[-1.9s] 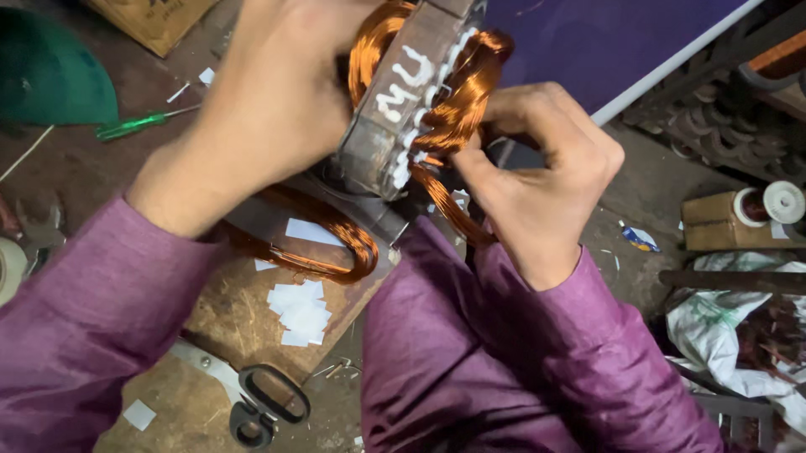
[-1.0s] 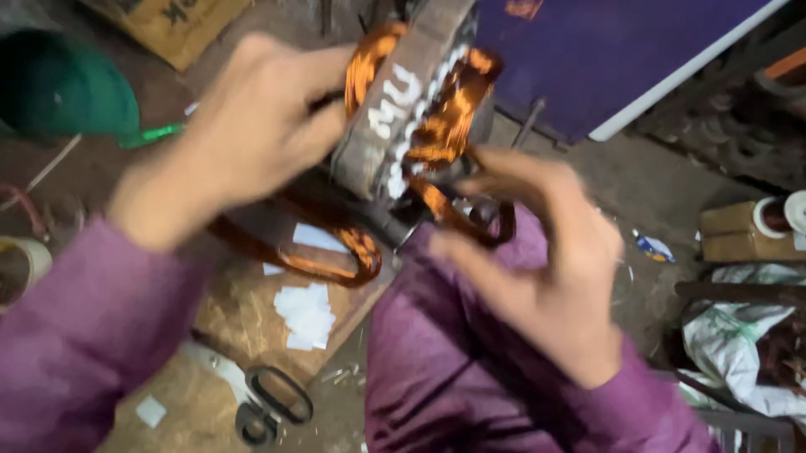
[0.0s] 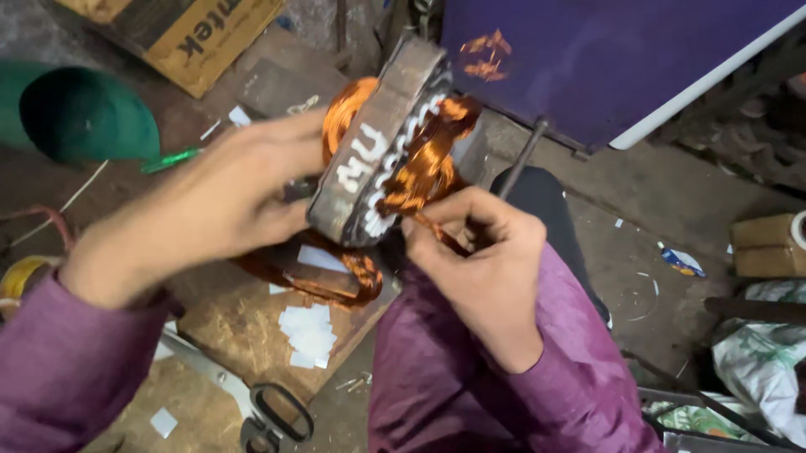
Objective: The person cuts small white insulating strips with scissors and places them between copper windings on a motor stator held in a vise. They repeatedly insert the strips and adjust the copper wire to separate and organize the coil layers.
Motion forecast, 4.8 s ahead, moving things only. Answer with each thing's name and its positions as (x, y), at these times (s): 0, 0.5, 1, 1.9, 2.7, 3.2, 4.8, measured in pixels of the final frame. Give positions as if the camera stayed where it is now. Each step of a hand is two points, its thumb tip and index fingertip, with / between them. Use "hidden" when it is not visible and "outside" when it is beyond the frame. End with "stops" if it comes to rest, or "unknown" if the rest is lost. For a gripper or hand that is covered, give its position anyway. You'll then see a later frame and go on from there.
copper wire coil: (438, 226) (443, 222) (438, 223) (475, 217) (473, 247) (460, 233) (412, 200)
left hand: (312, 199)/(351, 164) (333, 191)/(376, 145) (338, 193)/(378, 146) (377, 123)/(374, 88) (403, 207)/(369, 186) (424, 250)/(367, 182) (397, 139)/(395, 86)
right hand: (416, 227)/(430, 226) (422, 228)/(435, 223) (421, 235)/(431, 226) (437, 194)/(437, 163) (546, 292)/(530, 294) (476, 232)/(481, 233) (476, 175)/(489, 168)

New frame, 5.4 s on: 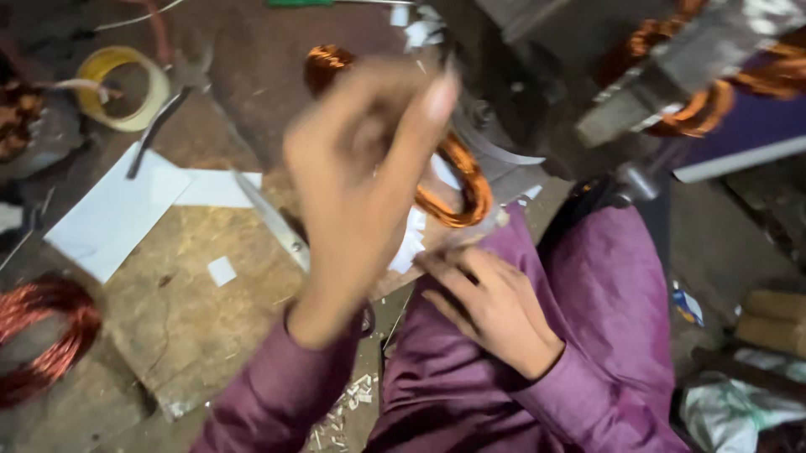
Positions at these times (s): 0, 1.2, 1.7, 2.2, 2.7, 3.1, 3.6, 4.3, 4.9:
copper wire coil: (693, 113) (693, 113) (693, 113) (693, 113) (693, 113) (693, 113) (693, 113) (705, 128) (666, 122)
small white insulating strip: hidden (659, 231) (673, 255) hidden hidden hidden hidden hidden hidden
left hand: (428, 122)/(426, 121) (689, 238)/(700, 192) (705, 283)/(700, 217) (649, 1)/outside (645, 27)/outside (605, 5)/outside (502, 295)/(504, 266) (607, 77)/(652, 63) (540, 83)/(600, 53)
right hand: (436, 299)/(430, 263) (646, 232)/(661, 211) (681, 233)/(681, 215) (726, 120)/(740, 103) (705, 113)/(734, 98) (722, 99)/(728, 111) (546, 253)/(537, 253) (641, 148)/(683, 127) (616, 153)/(636, 143)

